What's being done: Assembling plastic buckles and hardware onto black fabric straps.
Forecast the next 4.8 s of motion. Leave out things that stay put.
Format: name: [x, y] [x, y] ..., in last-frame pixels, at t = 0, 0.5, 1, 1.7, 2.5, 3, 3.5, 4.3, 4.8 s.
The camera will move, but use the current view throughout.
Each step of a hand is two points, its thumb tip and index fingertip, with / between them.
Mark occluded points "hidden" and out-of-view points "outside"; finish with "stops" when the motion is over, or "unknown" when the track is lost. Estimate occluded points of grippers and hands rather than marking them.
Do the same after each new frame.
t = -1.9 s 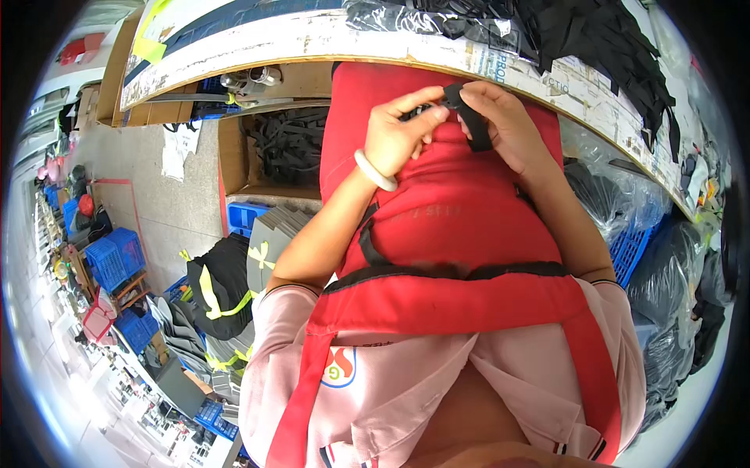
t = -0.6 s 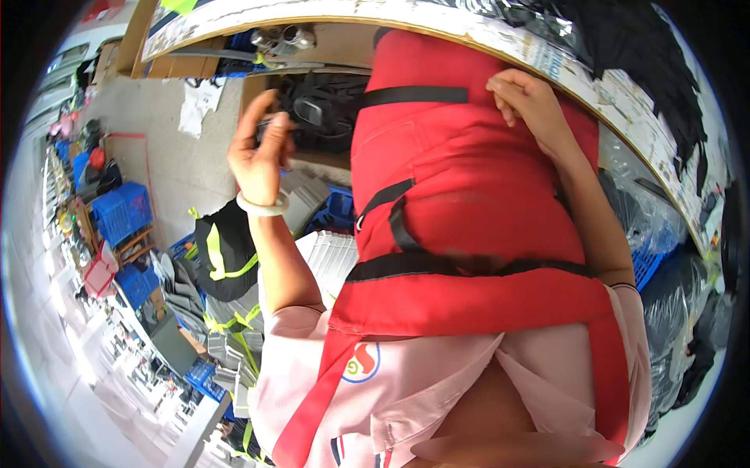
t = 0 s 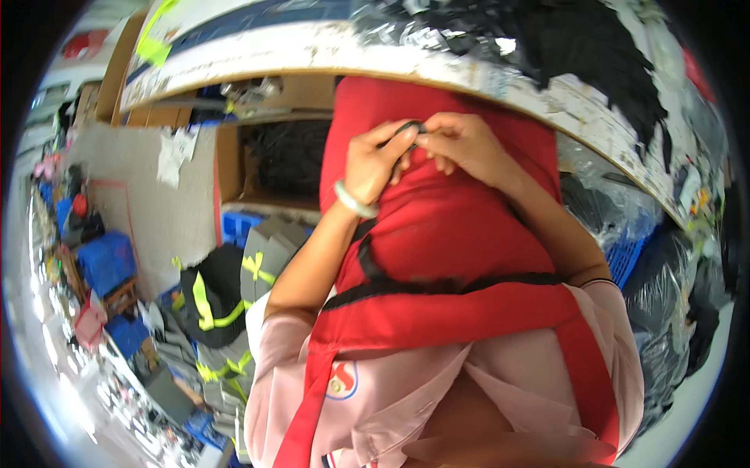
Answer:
handful of black plastic buckles: [329, 158] [408, 146] [425, 161] [411, 134] [403, 136] [398, 137] [410, 128] [402, 138] [396, 135]
black fabric strap: hidden hidden [558, 47] [444, 174] [406, 96] [395, 89] [409, 99] [418, 103] [406, 104]
black plastic buckle: [414, 128] [429, 124] [445, 142] [441, 121] [447, 122] [447, 119] [446, 117] [444, 123] [436, 122]
left hand: [410, 133]/[418, 135] [422, 111]/[423, 112] [444, 130]/[444, 139] [441, 135]/[447, 120] [434, 136]/[441, 94] [425, 125]/[410, 95] [440, 120]/[441, 118] [436, 130]/[438, 120] [428, 129]/[430, 118]
right hand: [422, 139]/[425, 149] [511, 100]/[505, 101] [568, 21]/[564, 25] [455, 130]/[453, 146] [458, 111]/[447, 109] [460, 114]/[444, 113] [471, 126]/[460, 115] [458, 131]/[451, 117] [449, 133]/[448, 111]

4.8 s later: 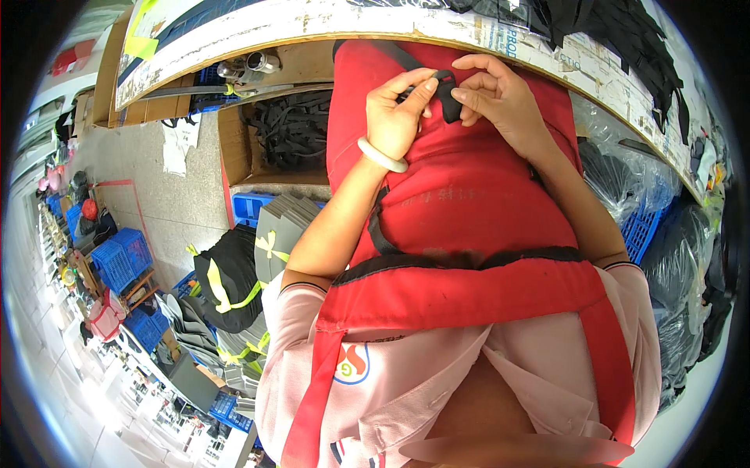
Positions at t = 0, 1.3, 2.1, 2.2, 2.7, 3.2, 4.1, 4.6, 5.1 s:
handful of black plastic buckles: [402, 97] [290, 184] [366, 150] [383, 149] [394, 130] [414, 128] [394, 103] [397, 103] [400, 128]
black fabric strap: [410, 63] [336, 129] hidden hidden hidden hidden hidden hidden hidden
black plastic buckle: [444, 81] [301, 144] hidden hidden hidden hidden hidden hidden hidden
black fabric strap: hidden hidden hidden hidden hidden [497, 12] [476, 134] [472, 132] [456, 133]
black plastic buckle: hidden hidden [414, 105] [429, 99] [406, 94] [438, 88] [426, 76] [427, 68] [428, 76]
left hand: [436, 89]/[437, 77] [283, 152]/[293, 135] [387, 125]/[391, 88] [400, 120]/[401, 90] [395, 86]/[409, 88] [425, 84]/[448, 93] [428, 85]/[433, 80] [427, 83]/[425, 68] [416, 84]/[425, 82]
right hand: [459, 92]/[456, 70] [361, 120]/[349, 109] [423, 96]/[424, 111] [437, 90]/[434, 107] [551, 6]/outside [507, 49]/[514, 46] [453, 88]/[450, 101] [455, 74]/[445, 88] [445, 77]/[436, 82]

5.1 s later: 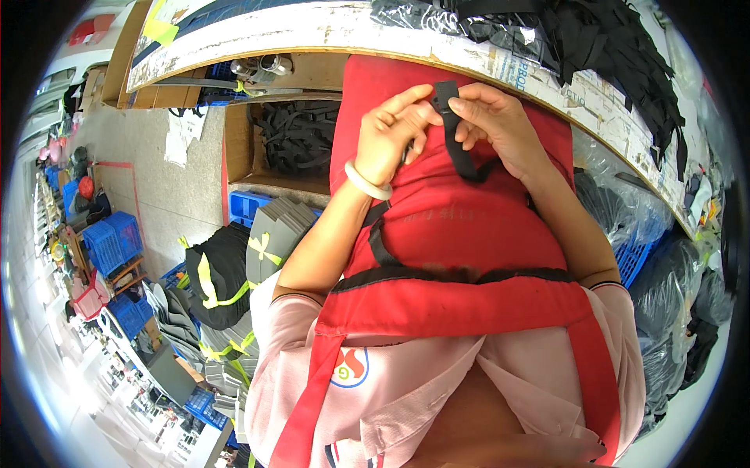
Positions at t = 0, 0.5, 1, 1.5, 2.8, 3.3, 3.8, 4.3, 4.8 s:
handful of black plastic buckles: [408, 147] [398, 117] [362, 172] hidden [377, 132] [385, 135] stops
black fabric strap: [461, 158] [452, 127] [408, 106] hidden hidden hidden hidden hidden hidden
black plastic buckle: [441, 101] [442, 100] [400, 131] hidden hidden hidden hidden hidden hidden
black fabric strap: hidden hidden hidden hidden [449, 144] [451, 133] [443, 125] stops
black plastic buckle: hidden hidden hidden [367, 149] [409, 107] stops
left hand: [428, 107]/[436, 106] [431, 105]/[432, 97] [379, 127]/[391, 117] [382, 155]/[373, 116] [407, 124]/[409, 120] [408, 122]/[403, 115] [411, 124]/[409, 117] [410, 121]/[403, 119] [410, 122]/[402, 121]
right hand: [457, 104]/[447, 107] [455, 123]/[464, 140] [449, 86]/[443, 96] [393, 141]/[392, 143] [432, 126]/[430, 130] [433, 104]/[431, 111] [432, 103]/[429, 95] [423, 105]/[423, 94] [420, 100]/[419, 91]

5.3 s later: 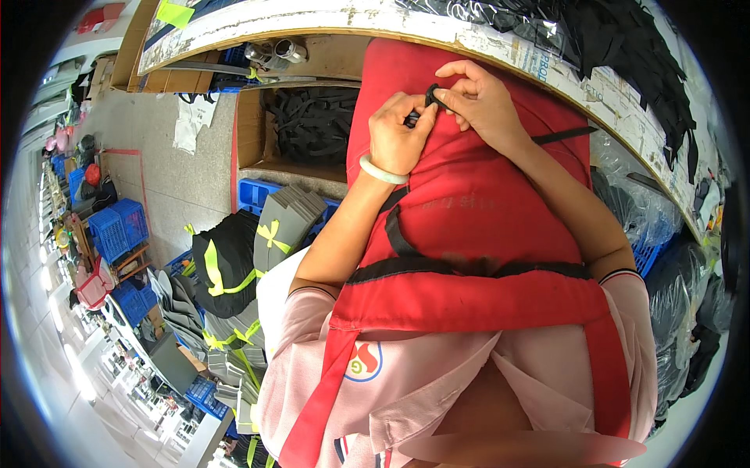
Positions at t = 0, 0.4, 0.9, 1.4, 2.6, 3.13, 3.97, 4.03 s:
handful of black plastic buckles: [411, 119] [410, 116] [419, 119] [415, 125] [433, 131] [418, 117] [409, 141] [402, 147]
black fabric strap: [451, 109] [457, 110] [465, 112] [463, 120] [477, 118] [460, 113] [439, 129] [435, 131]
black plastic buckle: [431, 95] [432, 93] [438, 95] [437, 100] [443, 91] [447, 93] [436, 113] [429, 116]
left hand: [432, 109]/[427, 108] [434, 108]/[432, 104] [438, 111]/[437, 105] [438, 113]/[438, 103] [436, 96]/[447, 102] [448, 104]/[449, 97] [429, 116]/[432, 104] [422, 123]/[426, 112]
right hand: [440, 93]/[440, 82] [443, 88]/[436, 78] [447, 84]/[437, 75] [448, 95]/[438, 85] [464, 89]/[459, 84] [461, 98]/[461, 102] [450, 101]/[446, 111] [441, 99]/[439, 109]

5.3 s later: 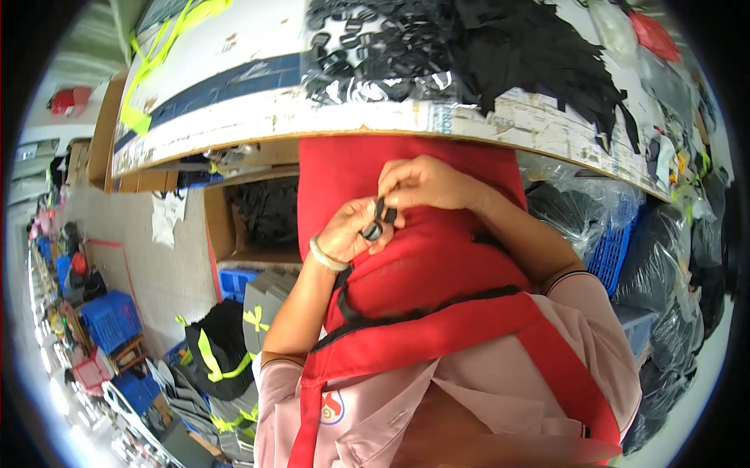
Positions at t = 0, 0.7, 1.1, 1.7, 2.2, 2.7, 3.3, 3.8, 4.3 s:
handful of black plastic buckles: [371, 232] [398, 204] [392, 199] [374, 198] [365, 192] [373, 196] [367, 199] [353, 189] hidden
black fabric strap: hidden [476, 95] [423, 117] [410, 204] [406, 209] [404, 210] [345, 156] [391, 178] [344, 200]
black plastic buckle: [386, 212] [417, 184] [440, 199] [393, 159] [389, 159] [395, 162] [386, 175] [385, 167] [319, 233]
left hand: [368, 202]/[395, 206] [406, 181]/[419, 180] [430, 200]/[433, 191] [388, 168]/[394, 163] [390, 174]/[389, 160] [391, 178]/[387, 167] [373, 168]/[385, 168] [380, 173]/[382, 165] [301, 227]/[303, 215]
right hand: [393, 201]/[386, 200] [479, 90]/[490, 90] [460, 160]/[458, 151] [431, 164]/[425, 172] [410, 160]/[403, 175] [412, 158]/[406, 168] [397, 175]/[393, 166] [397, 175]/[400, 162] [380, 155]/[379, 161]

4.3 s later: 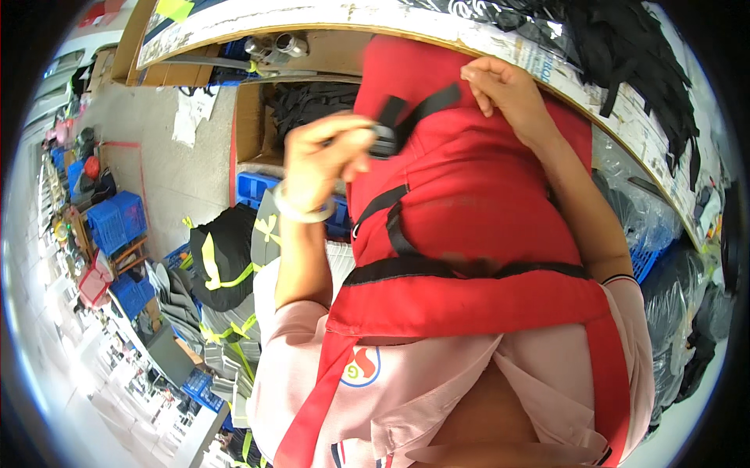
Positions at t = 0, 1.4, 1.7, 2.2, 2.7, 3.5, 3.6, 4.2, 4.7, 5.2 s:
black fabric strap: hidden [625, 92] [555, 118] [506, 137] [502, 132] [480, 111] [479, 107] [318, 109] hidden hidden
black plastic buckle: hidden [477, 116] [449, 91] [476, 98] [477, 96] [478, 96] [473, 96] [297, 138] hidden hidden
left hand: [362, 129]/[367, 115] [469, 119]/[476, 107] [448, 98]/[451, 92] [470, 113]/[473, 101] [467, 113]/[470, 98] [471, 103]/[473, 91] [469, 104]/[472, 91] [292, 140]/[284, 120] outside outside
right hand: [470, 75]/[465, 82] [613, 100]/[624, 101] [514, 162]/[515, 149] [500, 103]/[489, 114] [497, 94]/[479, 100] [489, 101]/[489, 93] [494, 93]/[489, 92] [476, 94]/[470, 103] [462, 124]/[460, 126] [466, 115]/[466, 119]

